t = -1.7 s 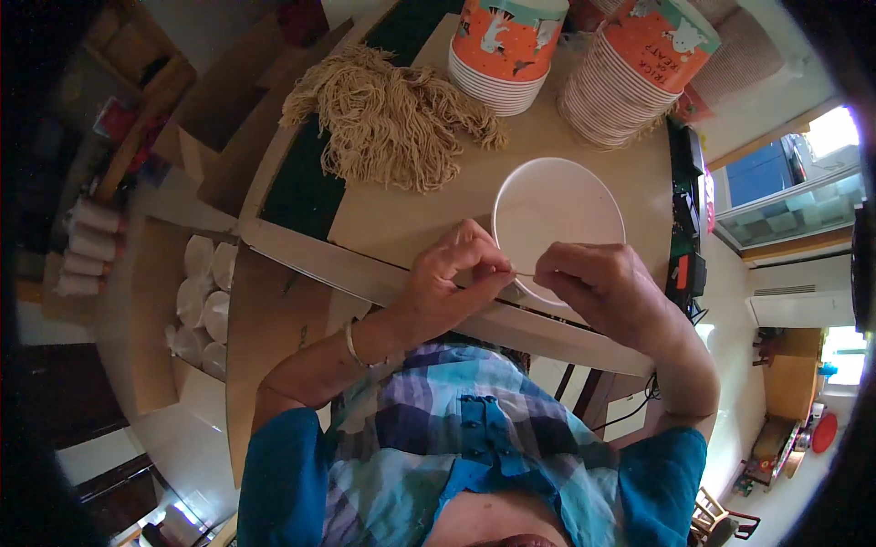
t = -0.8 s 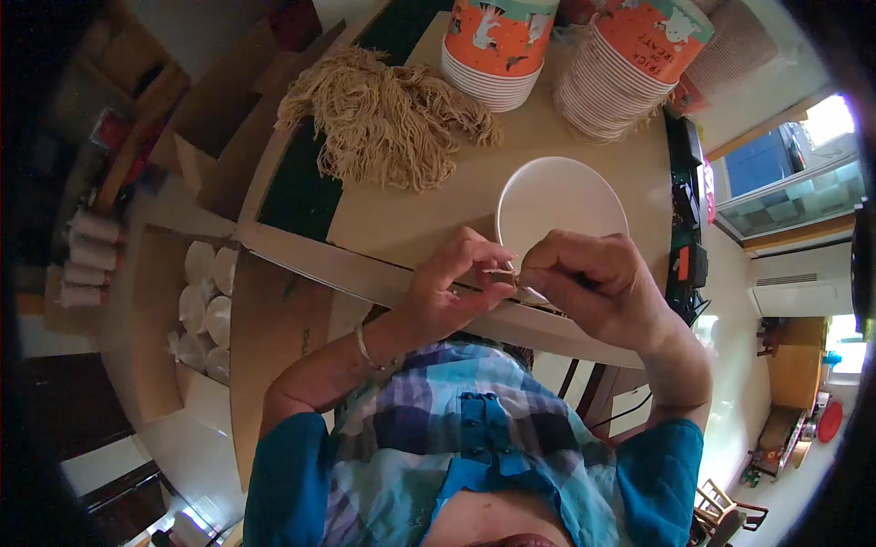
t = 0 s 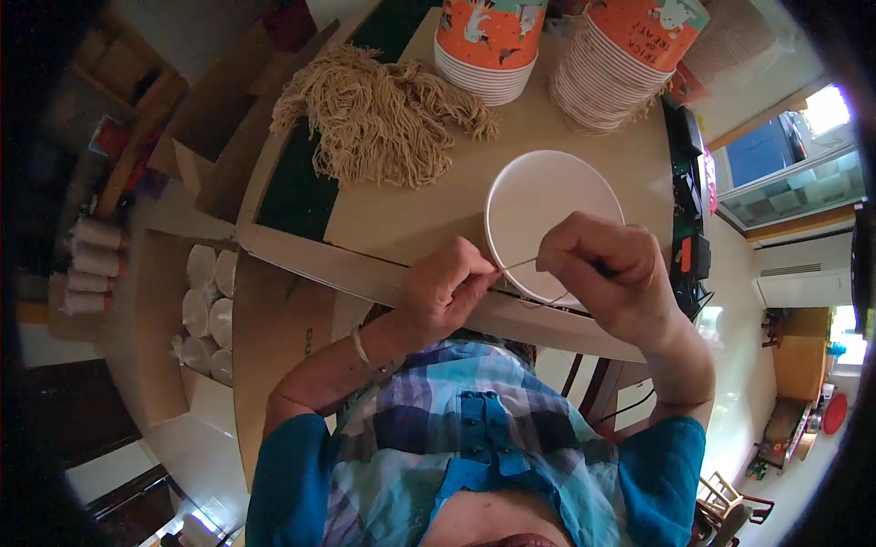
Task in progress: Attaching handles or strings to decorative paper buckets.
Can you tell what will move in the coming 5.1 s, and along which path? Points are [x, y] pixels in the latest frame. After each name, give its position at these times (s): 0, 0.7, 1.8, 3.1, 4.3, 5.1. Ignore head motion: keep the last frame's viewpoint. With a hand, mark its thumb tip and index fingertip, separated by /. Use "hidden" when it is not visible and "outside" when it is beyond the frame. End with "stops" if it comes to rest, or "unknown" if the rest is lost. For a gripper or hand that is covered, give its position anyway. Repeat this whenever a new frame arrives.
paper bucket with white interior: [553, 226] [570, 225] [557, 235] [549, 246] [550, 240] [557, 245]
single piece of tan twine: [521, 264] [529, 269] [670, 169] [544, 186] [529, 242] [524, 235]
left hand: [491, 274]/[488, 268] [500, 274]/[515, 259] [570, 304]/[580, 278] [532, 194]/[526, 182] [494, 180]/[484, 175] [492, 219]/[473, 237]
right hand: [550, 263]/[547, 271] [565, 271]/[565, 277] [654, 55]/[640, 80] [556, 200]/[560, 153] [538, 204]/[535, 212] [540, 210]/[535, 216]

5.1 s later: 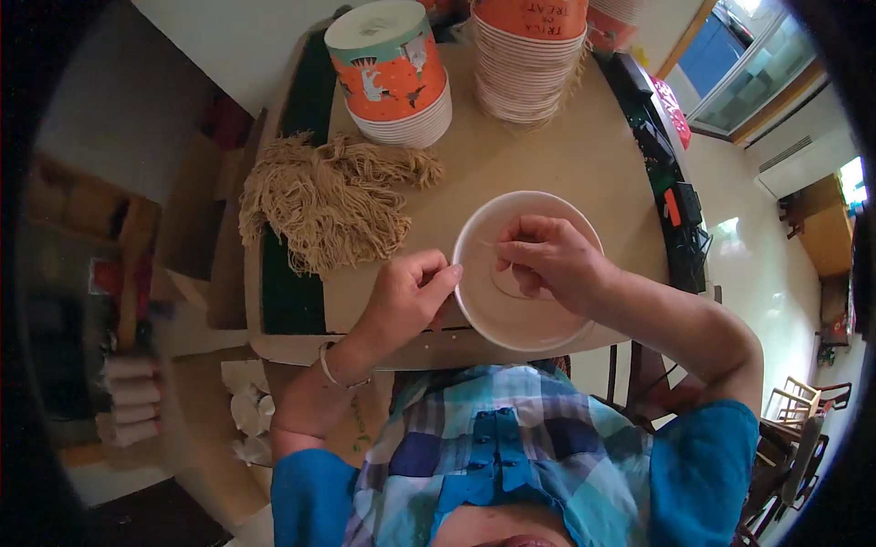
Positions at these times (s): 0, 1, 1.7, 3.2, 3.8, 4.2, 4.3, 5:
single piece of tan twine: [494, 273] [483, 256] [480, 255] [474, 254] [472, 255] [476, 250] [476, 250] [483, 268]
left hand: [458, 271]/[447, 294] [450, 251]/[452, 243] [456, 255]/[458, 244] [455, 258]/[457, 247] [455, 256]/[456, 253] [451, 255]/[451, 253] [451, 255]/[451, 253] [484, 268]/[467, 248]
right hand: [500, 244]/[499, 250] [490, 265]/[486, 262] [486, 263]/[483, 261] [482, 257]/[479, 264] [479, 257]/[478, 264] [473, 261]/[472, 267] [473, 261]/[472, 267] [486, 282]/[485, 283]

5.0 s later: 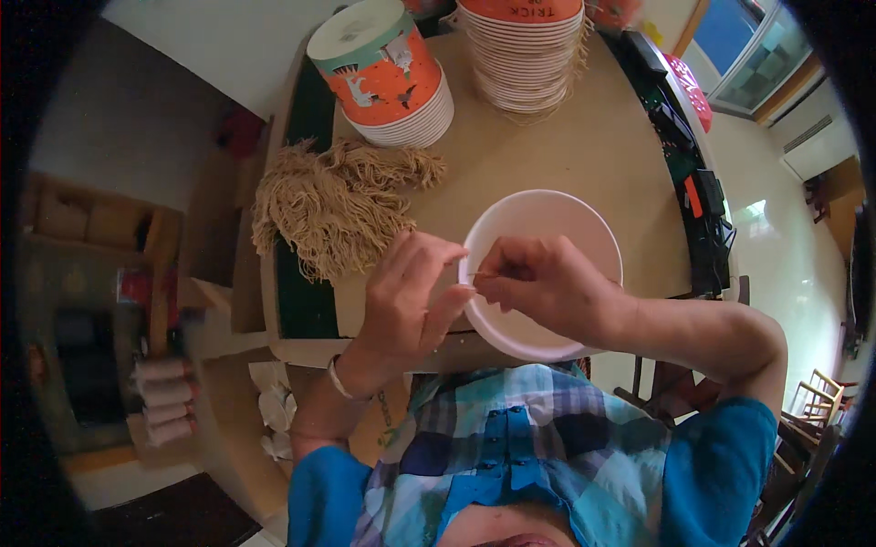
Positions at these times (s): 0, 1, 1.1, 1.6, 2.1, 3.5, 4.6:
single piece of tan twine: [480, 275] [475, 284] [475, 284] [477, 284] [479, 261] stops
left hand: [475, 279]/[459, 257] [460, 289]/[468, 285] [459, 290]/[469, 282] [461, 287]/[469, 281] [433, 259]/[441, 250] [454, 265]/[459, 249] [453, 262]/[456, 253]
right hand: [482, 290]/[483, 291] [485, 292]/[488, 288] [485, 291]/[494, 285] [496, 294]/[494, 282] [493, 269]/[495, 277] [485, 265]/[488, 274] [484, 264]/[482, 273]

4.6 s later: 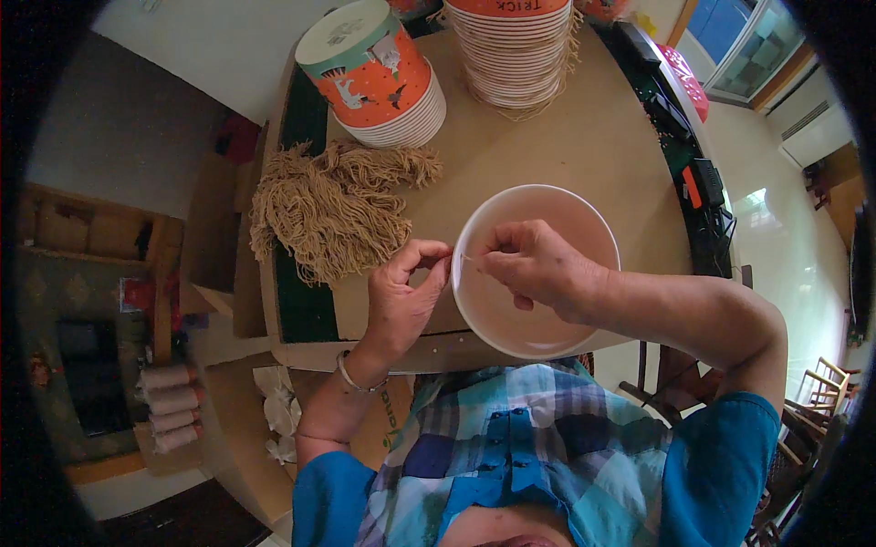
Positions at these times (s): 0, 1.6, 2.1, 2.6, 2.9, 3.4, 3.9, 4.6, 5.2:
paper bucket with white interior: [535, 272] [535, 272] [536, 270] [534, 271] [532, 267] [533, 260] [540, 249] [552, 240] [550, 251]
single piece of tan twine: [469, 257] [464, 255] [461, 254] [446, 240] [460, 231] hidden hidden [515, 279] [598, 226]
left hand: [448, 261]/[451, 252] [449, 263]/[452, 254] [432, 248]/[436, 246] [427, 235]/[428, 227] [451, 215]/[449, 206] [473, 220]/[474, 213] [487, 219]/[488, 217] [477, 256]/[471, 244] [502, 295]/[473, 288]
right hand: [479, 262]/[478, 271] [467, 257]/[470, 271] [471, 263]/[470, 266] [485, 265]/[470, 243] [489, 270]/[463, 244] [492, 258]/[473, 240] [494, 251]/[485, 231] [500, 255]/[516, 267] [482, 270]/[484, 287]

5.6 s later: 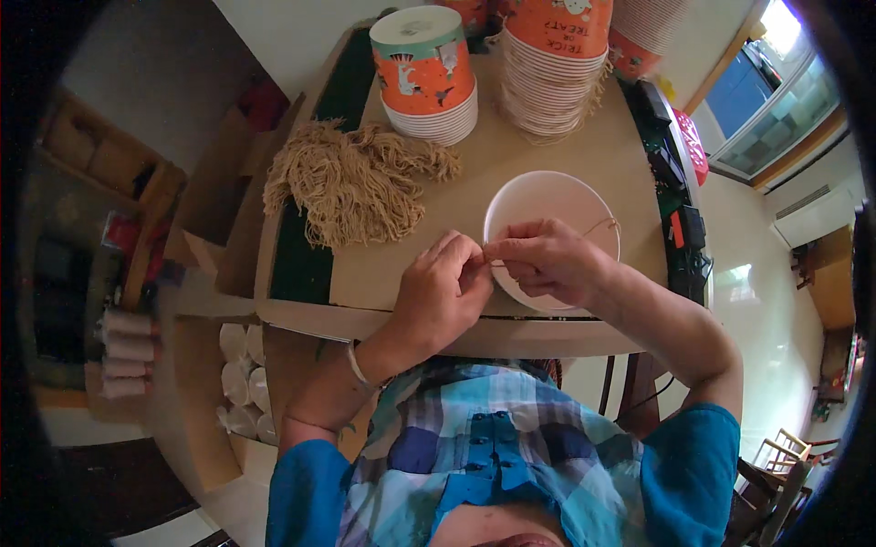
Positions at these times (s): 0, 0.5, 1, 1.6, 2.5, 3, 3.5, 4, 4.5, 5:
left hand: [483, 270]/[475, 263] [477, 259]/[468, 240] [475, 270]/[472, 267] [465, 254]/[474, 242] [480, 247]/[484, 238] [477, 246]/[476, 238] [476, 257]/[482, 244] stops
right hand: [494, 246]/[493, 261] [494, 247]/[493, 261] [496, 244]/[498, 254] [497, 245]/[496, 246] [494, 254]/[492, 256] [491, 256]/[488, 258] [493, 254]/[490, 257] [496, 255]/[497, 259] [503, 254]/[502, 241] [500, 254]/[502, 254]

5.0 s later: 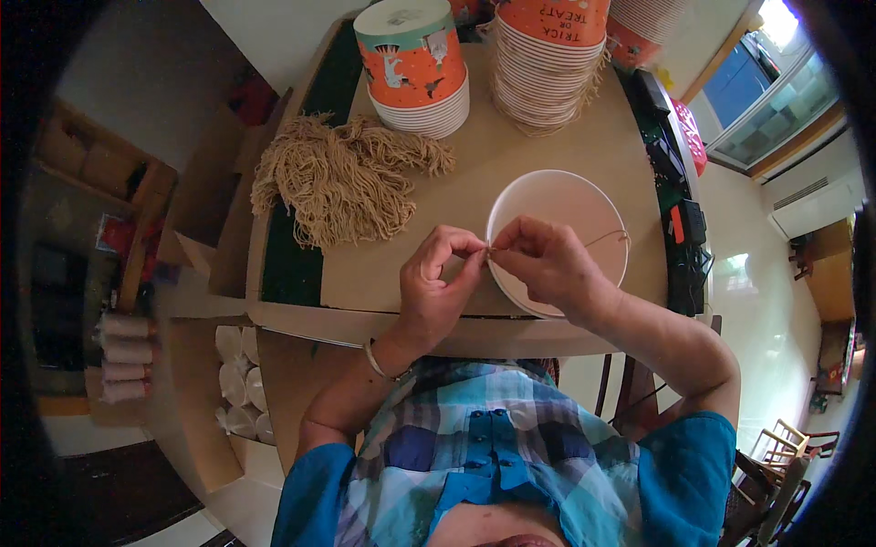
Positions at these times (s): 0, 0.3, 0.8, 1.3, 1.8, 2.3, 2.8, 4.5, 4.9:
paper bucket with white interior: [556, 243] [557, 243] [555, 244] [554, 244] [557, 243] [556, 241] [557, 242] [560, 243] [568, 256]
single piece of tan twine: [600, 239] [600, 239] [600, 237] [600, 234] [599, 229] [585, 232] [589, 233] [599, 237] [621, 264]
left hand: [476, 254]/[476, 248] [476, 253]/[479, 240] [482, 258]/[482, 248] [479, 256]/[481, 249] [486, 258]/[490, 253] [487, 255]/[493, 253] [493, 258]/[496, 254] stops
right hand: [493, 255]/[495, 254] [494, 255]/[496, 257] [498, 256]/[500, 258] [502, 253]/[498, 251] [509, 251]/[513, 242] [508, 268]/[514, 255] [507, 268]/[512, 260] [516, 265]/[519, 262] [515, 269]/[516, 268]

